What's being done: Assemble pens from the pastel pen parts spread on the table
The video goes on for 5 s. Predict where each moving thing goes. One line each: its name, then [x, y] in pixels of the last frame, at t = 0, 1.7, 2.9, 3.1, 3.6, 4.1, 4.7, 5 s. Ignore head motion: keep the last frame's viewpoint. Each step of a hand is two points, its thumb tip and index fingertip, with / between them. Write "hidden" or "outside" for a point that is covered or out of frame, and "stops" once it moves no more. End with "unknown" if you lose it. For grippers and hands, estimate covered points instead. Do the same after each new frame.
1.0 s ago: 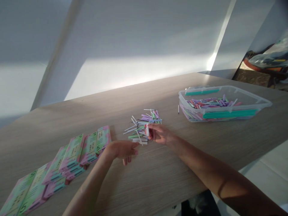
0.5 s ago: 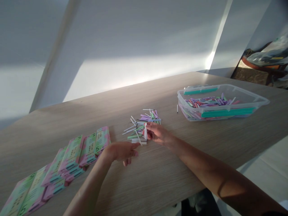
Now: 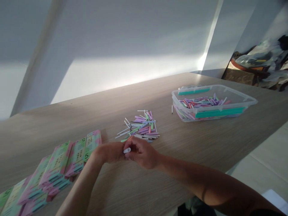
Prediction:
white pen barrel: [127, 151] [120, 148] [123, 150] [125, 150] [127, 151] [119, 149] [113, 147] [114, 147]
left hand: [130, 159]/[129, 156] [123, 156]/[126, 144] [123, 159]/[123, 162] [125, 160]/[123, 164] [126, 162]/[121, 167] [120, 156]/[121, 159] [115, 154]/[112, 160] [116, 154]/[112, 162]
right hand: [125, 156]/[126, 150] [165, 119]/[162, 118] [145, 128]/[144, 127] [147, 126]/[144, 124] [141, 129]/[141, 129] [136, 134]/[135, 133] [148, 124]/[146, 122] [149, 126]/[147, 126]

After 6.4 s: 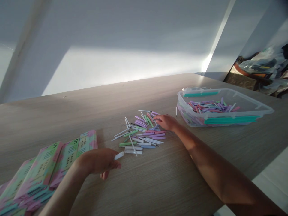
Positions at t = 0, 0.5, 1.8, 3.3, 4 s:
white pen barrel: [119, 155] [122, 156] [123, 155] [126, 157] [126, 157]
left hand: [119, 165]/[113, 174] [122, 166]/[108, 177] [122, 165]/[113, 176] [124, 169]/[116, 177] [125, 168]/[112, 178]
right hand: [157, 121]/[154, 119] [151, 127]/[150, 122] [146, 130]/[147, 129] [140, 134]/[140, 134] [148, 139]/[149, 140]

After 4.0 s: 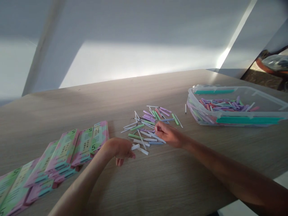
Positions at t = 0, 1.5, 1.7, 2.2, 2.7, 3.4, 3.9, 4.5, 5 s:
short thin white pen refill: [156, 128] [152, 153] [152, 153] [152, 153] [152, 153] [152, 153] [152, 153] [152, 157] [162, 133]
left hand: [134, 157]/[123, 164] [131, 161]/[135, 166] [134, 161]/[130, 171] [135, 160]/[127, 170] [135, 160]/[123, 167] [135, 160]/[124, 168] [135, 160]/[121, 168] [135, 161]/[129, 169] [136, 161]/[123, 169]
right hand: [157, 133]/[158, 134] [165, 152]/[162, 151] [165, 150]/[164, 151] [162, 146]/[162, 147] [162, 149]/[161, 149] [157, 151]/[157, 152] [158, 151]/[158, 152] [156, 157]/[155, 156] [163, 136]/[164, 137]

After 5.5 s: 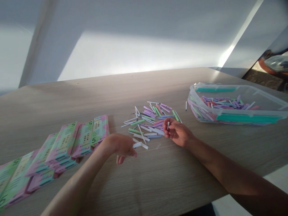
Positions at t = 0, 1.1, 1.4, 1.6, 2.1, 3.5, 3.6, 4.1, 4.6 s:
short thin white pen refill: [168, 125] [157, 145] [169, 167] [169, 167] hidden [162, 148] [160, 148] [156, 148] [156, 148]
left hand: [135, 155]/[125, 162] [135, 157]/[134, 161] [135, 156]/[128, 166] [135, 156]/[129, 163] [135, 158]/[132, 164] [136, 160]/[125, 168] [137, 159]/[124, 167] [134, 160]/[129, 169] [137, 160]/[125, 168]
right hand: [167, 127]/[165, 123] [158, 142]/[155, 143] [160, 138]/[157, 138] [168, 163]/[163, 147] [156, 153]/[151, 137] [161, 153]/[164, 148] [161, 152]/[161, 149] [161, 145]/[156, 144] [163, 141]/[160, 142]

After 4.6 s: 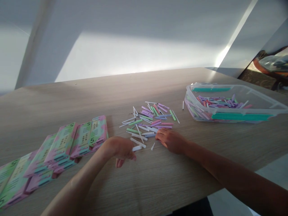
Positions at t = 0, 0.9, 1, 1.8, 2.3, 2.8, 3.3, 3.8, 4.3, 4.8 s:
short thin white pen refill: [153, 146] [153, 146] [153, 146] [153, 147] [154, 140] [159, 130] [156, 130] [154, 131] [152, 132] [152, 129]
left hand: [134, 159]/[123, 166] [136, 160]/[129, 166] [136, 160]/[128, 167] [136, 160]/[129, 166] [136, 160]/[130, 166] [136, 161]/[130, 167] [132, 155]/[130, 158] [129, 157]/[132, 160] stops
right hand: [160, 140]/[157, 141] [158, 142]/[155, 142] [158, 142]/[155, 142] [158, 147]/[153, 144] [156, 140]/[154, 141] [160, 130]/[159, 130] [155, 143]/[153, 144] [158, 140]/[157, 141] [157, 138]/[156, 139] [155, 132]/[148, 129]

